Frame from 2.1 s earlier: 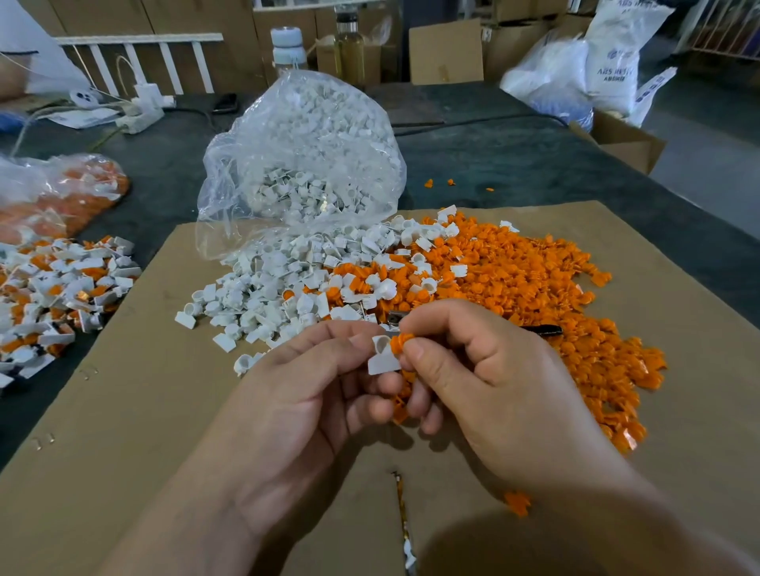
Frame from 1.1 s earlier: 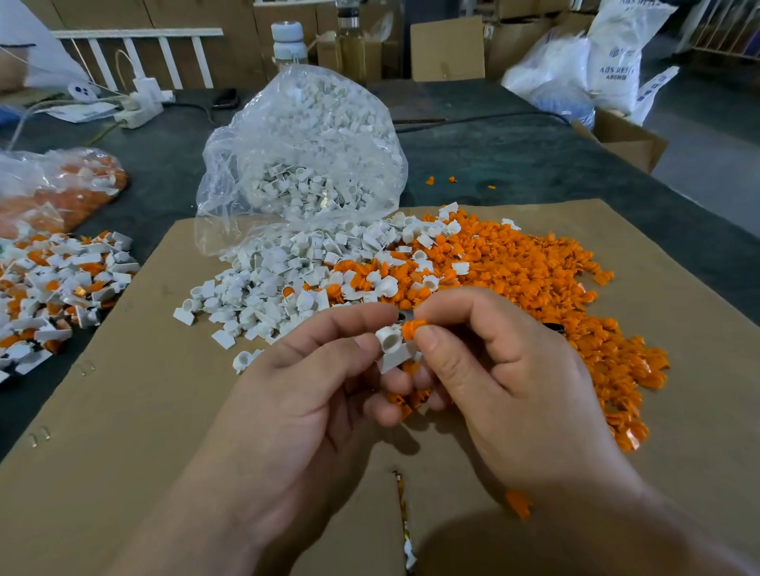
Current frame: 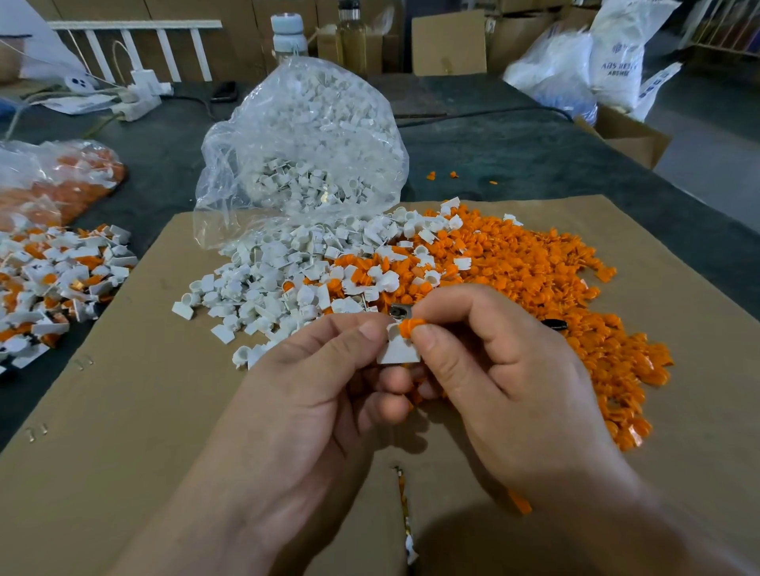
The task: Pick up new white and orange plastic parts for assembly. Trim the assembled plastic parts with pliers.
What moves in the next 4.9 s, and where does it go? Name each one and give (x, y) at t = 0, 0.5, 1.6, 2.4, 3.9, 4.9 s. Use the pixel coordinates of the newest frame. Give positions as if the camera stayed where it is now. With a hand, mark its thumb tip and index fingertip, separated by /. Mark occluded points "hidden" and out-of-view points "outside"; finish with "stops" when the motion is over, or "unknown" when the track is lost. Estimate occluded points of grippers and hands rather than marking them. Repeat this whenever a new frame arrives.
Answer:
pliers with taped red handles: (400, 312) (400, 312) (400, 312) (434, 342) (425, 338) (434, 346)
white plastic part: (398, 347) (392, 337) (405, 381) (362, 328) (355, 313) hidden
orange plastic part: (410, 327) (401, 341) (408, 367) (352, 313) (357, 308) hidden
left hand: (392, 334)/(409, 329) (407, 350)/(403, 327) (393, 369)/(412, 358) (357, 327)/(366, 314) (344, 317)/(366, 299) (362, 328)/(378, 302)
right hand: (416, 330)/(408, 319) (411, 336)/(397, 343) (409, 348)/(407, 331) (460, 372)/(445, 299) (452, 379)/(418, 316) (443, 369)/(468, 382)

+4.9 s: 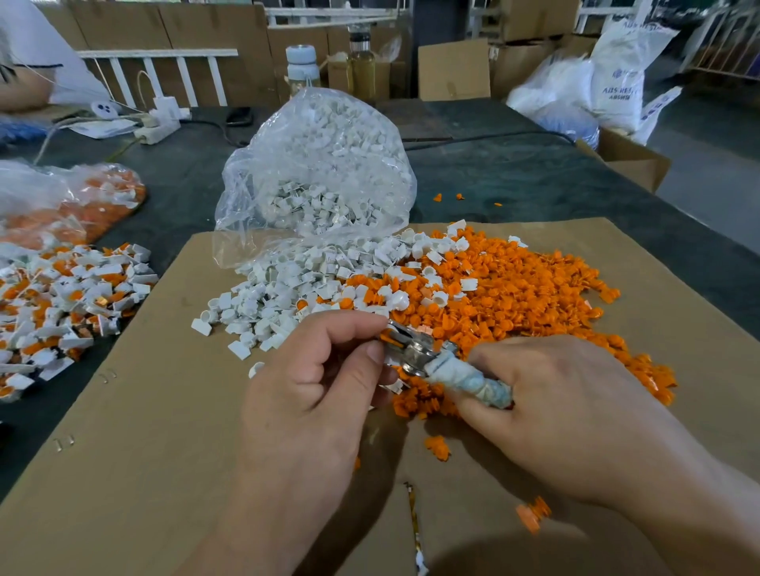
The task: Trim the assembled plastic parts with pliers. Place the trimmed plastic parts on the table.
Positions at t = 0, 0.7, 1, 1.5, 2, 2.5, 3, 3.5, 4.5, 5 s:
pliers with taped red handles: (444, 365) (438, 366) (440, 368) (428, 337) stops
white plastic part: hidden (366, 339) (393, 366) (408, 351) (414, 384) (413, 387) (421, 367) (419, 358) (419, 364) (418, 355)
orange plastic part: hidden (371, 341) (391, 353) (419, 359) (423, 367) hidden hidden hidden (434, 375) (432, 366)
left hand: (376, 346)/(392, 323) (348, 339)/(372, 312) (376, 353)/(397, 337) (409, 347)/(415, 331) (410, 366)/(420, 373) (418, 368)/(414, 376) (422, 384)/(428, 360) (439, 374)/(424, 372) (425, 381)/(420, 379) (422, 374)/(420, 375)
right hand: (452, 387)/(476, 399) (444, 398)/(438, 362) (435, 399)/(438, 341) (428, 354)/(437, 375) (426, 363)/(445, 401) (422, 374)/(416, 374) (430, 361)/(440, 408) (427, 361)/(435, 396) (421, 386)/(439, 406) (423, 365)/(434, 400)

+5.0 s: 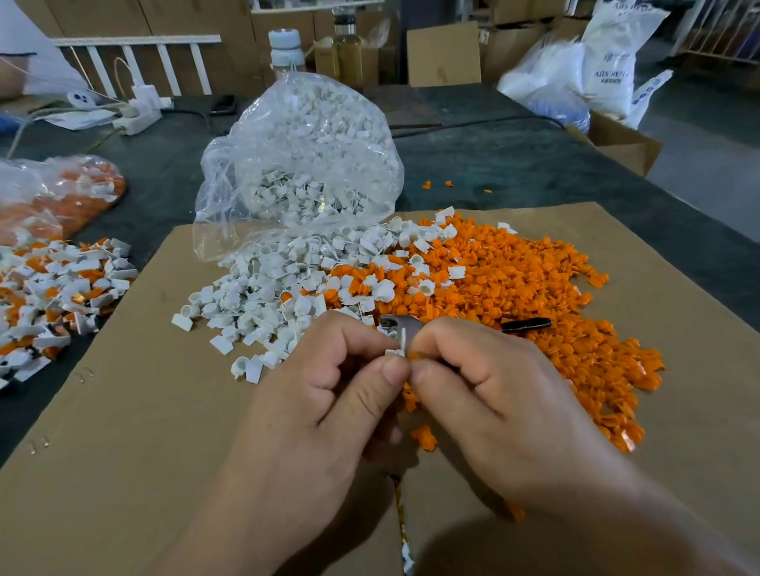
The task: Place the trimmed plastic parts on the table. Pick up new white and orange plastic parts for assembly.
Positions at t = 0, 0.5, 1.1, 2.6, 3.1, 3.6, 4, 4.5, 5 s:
orange plastic part: hidden hidden hidden hidden (427, 361) (441, 328) (442, 339) (415, 340) (428, 329)
left hand: (401, 365)/(401, 366) (394, 361)/(393, 369) (411, 367)/(401, 366) (349, 414)/(331, 403) (361, 369)/(362, 334) (265, 353)/(269, 355) (355, 352)/(363, 325) (378, 357)/(370, 354) (403, 371)/(364, 371)
right hand: (405, 356)/(416, 392) (395, 370)/(396, 373) (413, 379)/(427, 435) (390, 406)/(397, 400) (436, 336)/(435, 379) (441, 322)/(417, 323) (442, 336)/(420, 330) (423, 339)/(392, 333) (429, 327)/(415, 337)

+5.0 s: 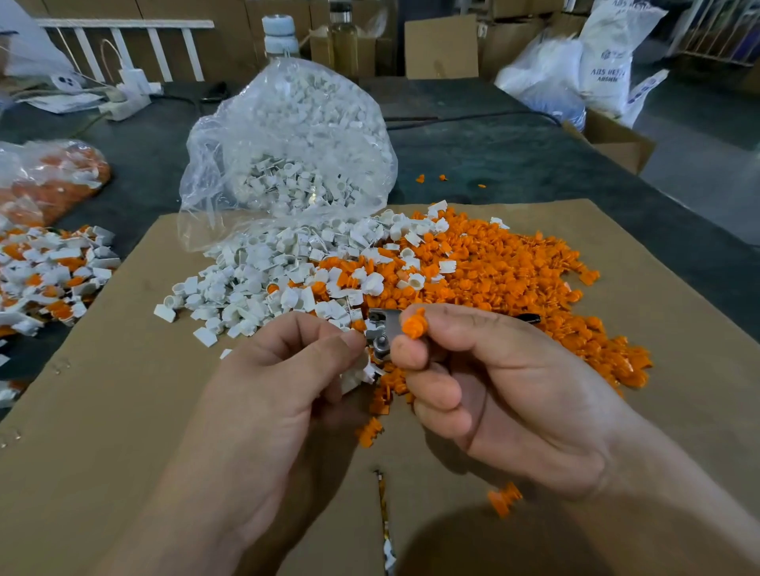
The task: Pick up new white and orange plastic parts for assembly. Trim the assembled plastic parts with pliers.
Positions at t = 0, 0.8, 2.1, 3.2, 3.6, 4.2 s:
pliers with taped red handles: (384, 328) (384, 328) (384, 328) (430, 280) (405, 340) (402, 342)
white plastic part: (351, 335) (353, 332) (370, 348) (306, 314) (293, 304) (301, 307)
orange plastic part: (414, 323) (383, 339) (384, 355) (325, 318) (315, 306) (322, 313)
left hand: (388, 366)/(348, 365) (370, 351)/(372, 330) (388, 370)/(381, 350) (331, 345)/(320, 337) (315, 328)/(310, 326) (314, 336)/(314, 331)
right hand: (415, 320)/(400, 331) (392, 338)/(383, 330) (387, 360)/(379, 360) (456, 331)/(444, 306) (436, 386)/(419, 336) (437, 387)/(410, 327)

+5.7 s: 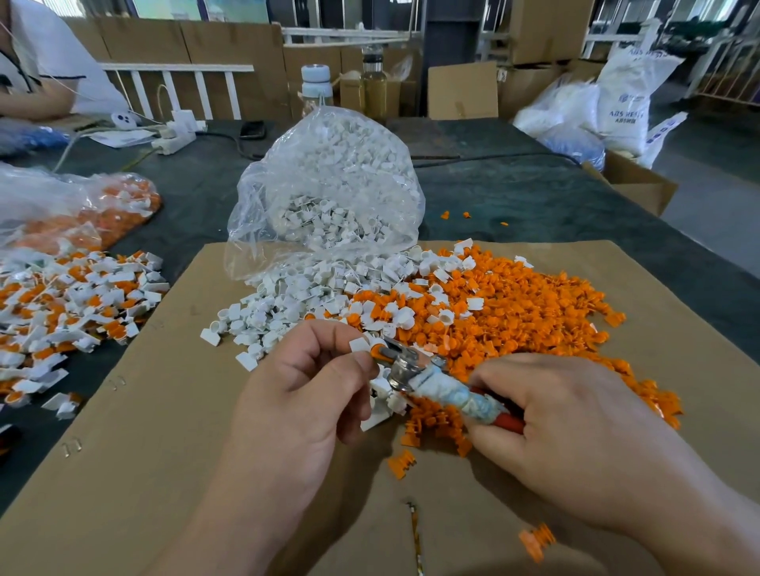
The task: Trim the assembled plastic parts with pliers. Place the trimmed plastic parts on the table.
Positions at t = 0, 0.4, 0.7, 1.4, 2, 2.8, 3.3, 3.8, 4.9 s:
pliers with taped red handles: (442, 385) (439, 385) (440, 381) (448, 370) stops
white plastic part: (360, 346) (360, 343) (351, 344) (424, 373) (441, 405) (450, 414) hidden hidden hidden
orange plastic part: (378, 352) (376, 351) (368, 351) (434, 379) (445, 393) (461, 414) hidden hidden hidden
left hand: (361, 359)/(371, 369) (361, 355)/(374, 365) (351, 359)/(359, 364) (425, 378)/(427, 379) (443, 391)/(442, 384) (459, 399)/(457, 391) (157, 279)/(203, 264) (331, 370)/(304, 388) (442, 442)/(418, 423)
right hand: (468, 419)/(473, 418) (473, 418)/(487, 418) (457, 415)/(449, 379) (433, 382)/(437, 391) (437, 390)/(454, 435) (434, 405)/(461, 439) (440, 389)/(441, 413) (407, 448)/(416, 384) (454, 463)/(449, 463)

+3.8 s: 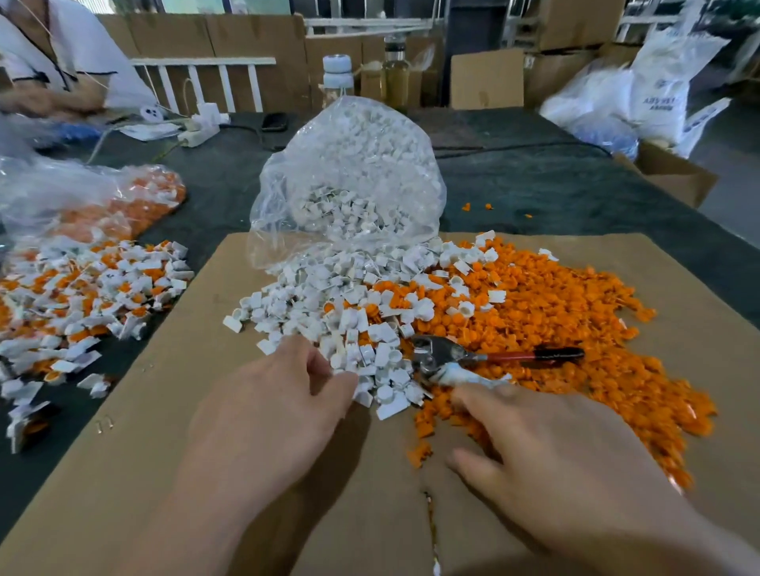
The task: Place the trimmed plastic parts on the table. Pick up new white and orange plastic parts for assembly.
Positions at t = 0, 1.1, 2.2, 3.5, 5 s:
white plastic part: hidden hidden hidden (391, 396) (433, 367)
orange plastic part: hidden hidden (469, 381) (465, 368) (461, 367)
left hand: (352, 361)/(324, 378) (462, 437)/(438, 416) (472, 397)/(470, 378) (438, 371)/(438, 344) (434, 376)/(442, 378)
right hand: (427, 441)/(437, 377) (475, 458)/(470, 457) (468, 378)/(468, 358) (465, 379)/(453, 355) (459, 375)/(465, 394)

